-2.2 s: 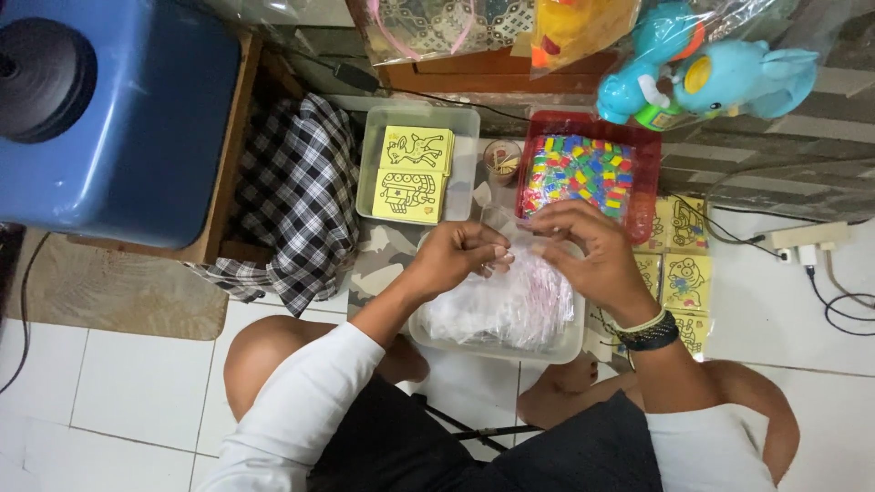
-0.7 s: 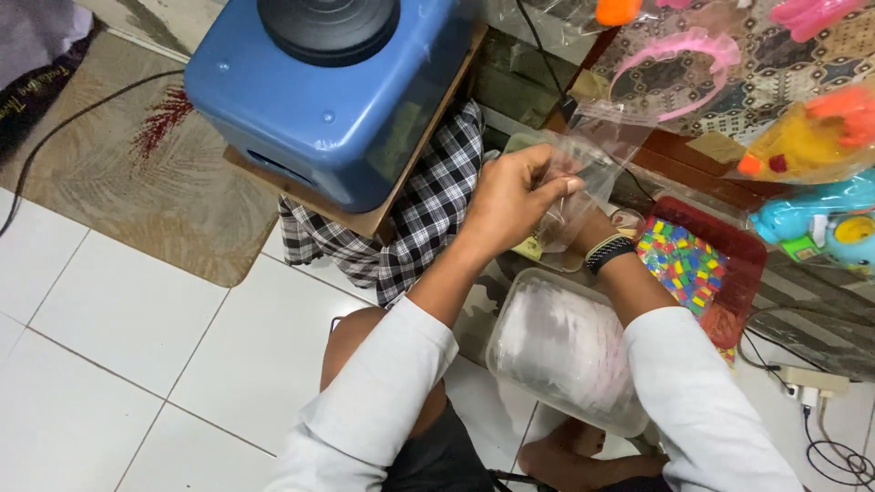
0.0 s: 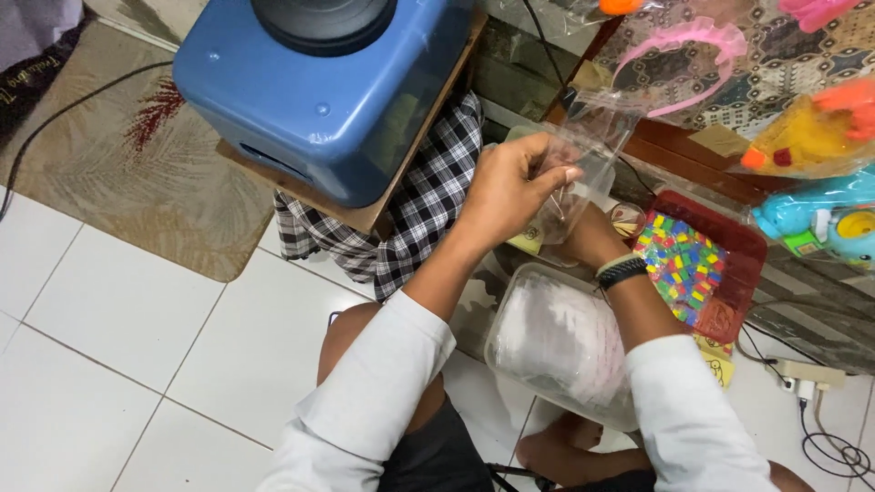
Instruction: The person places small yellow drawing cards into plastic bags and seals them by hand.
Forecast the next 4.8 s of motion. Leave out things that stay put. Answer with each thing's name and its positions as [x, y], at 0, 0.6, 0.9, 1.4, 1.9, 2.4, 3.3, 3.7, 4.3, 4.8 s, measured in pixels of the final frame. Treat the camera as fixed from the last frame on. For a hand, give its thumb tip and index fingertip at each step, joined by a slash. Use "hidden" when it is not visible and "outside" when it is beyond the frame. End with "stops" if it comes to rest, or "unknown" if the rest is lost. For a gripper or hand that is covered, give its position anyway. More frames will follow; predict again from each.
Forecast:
clear plastic bag: [584, 161] [595, 171] [635, 251] [671, 314] [664, 315] [678, 298] [681, 299] [658, 255] [665, 243] [688, 279]
yellow card with tank drawing: [530, 235] [639, 274] [798, 265] [865, 282] [822, 283] [797, 311] [739, 320] [700, 280] [705, 270] [740, 304]
strip of multicolored packets: hidden hidden hidden hidden hidden hidden hidden hidden [799, 261] [805, 278]
left hand: [580, 176]/[565, 171] [584, 186]/[582, 165] [627, 244]/[629, 233] [675, 298]/[675, 290] [663, 297]/[677, 289] [663, 303]/[664, 292] [643, 301]/[643, 289] [623, 264]/[618, 262] [629, 257]/[624, 255] [641, 282]/[639, 281]
right hand: [548, 245]/[548, 219] [657, 284]/[670, 272] [798, 289]/[806, 287] [830, 298]/[830, 296] [817, 295]/[817, 286] [786, 299]/[793, 298] [726, 314]/[737, 309] [676, 276]/[684, 264] [810, 270]/[824, 263] [829, 289]/[839, 278]

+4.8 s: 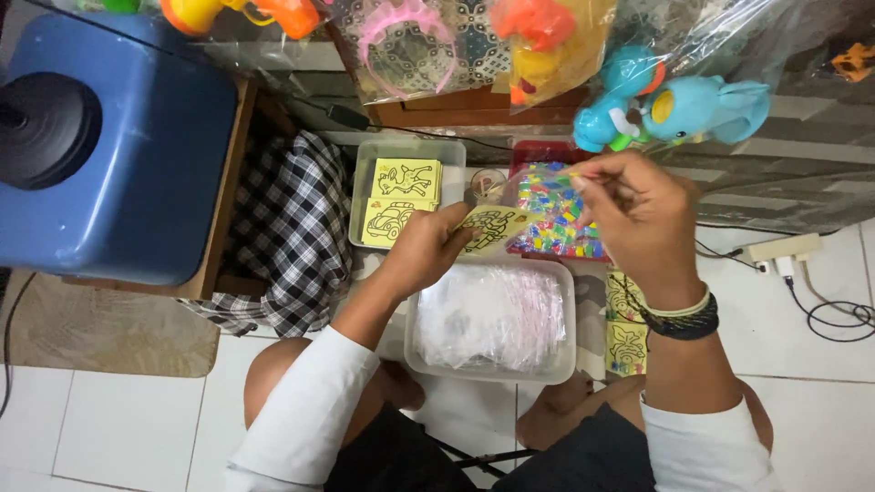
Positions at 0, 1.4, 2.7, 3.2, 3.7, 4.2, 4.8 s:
clear plastic bag: [505, 217] [434, 157] [424, 152] [474, 198] [500, 209] [504, 211] [490, 216]
yellow card with tank drawing: [492, 228] [429, 171] [420, 168] [467, 201] [491, 216] [496, 224] [483, 228]
strip of multicolored packets: [556, 182] [445, 187] [428, 189] [456, 207] [484, 225] [511, 243] [504, 240]
thin wooden stick: hidden hidden hidden [563, 158] [536, 185] hidden hidden
left hand: [469, 235]/[464, 236] [416, 181]/[416, 173] [401, 180]/[403, 165] [450, 212]/[449, 199] [476, 227]/[471, 226] [485, 233]/[479, 233] [480, 223]/[484, 195]
right hand: [578, 183]/[578, 171] [510, 182]/[512, 165] [514, 181]/[514, 179] [586, 158]/[599, 148] [540, 187]/[546, 171] [546, 173]/[540, 149] [510, 203]/[511, 213]

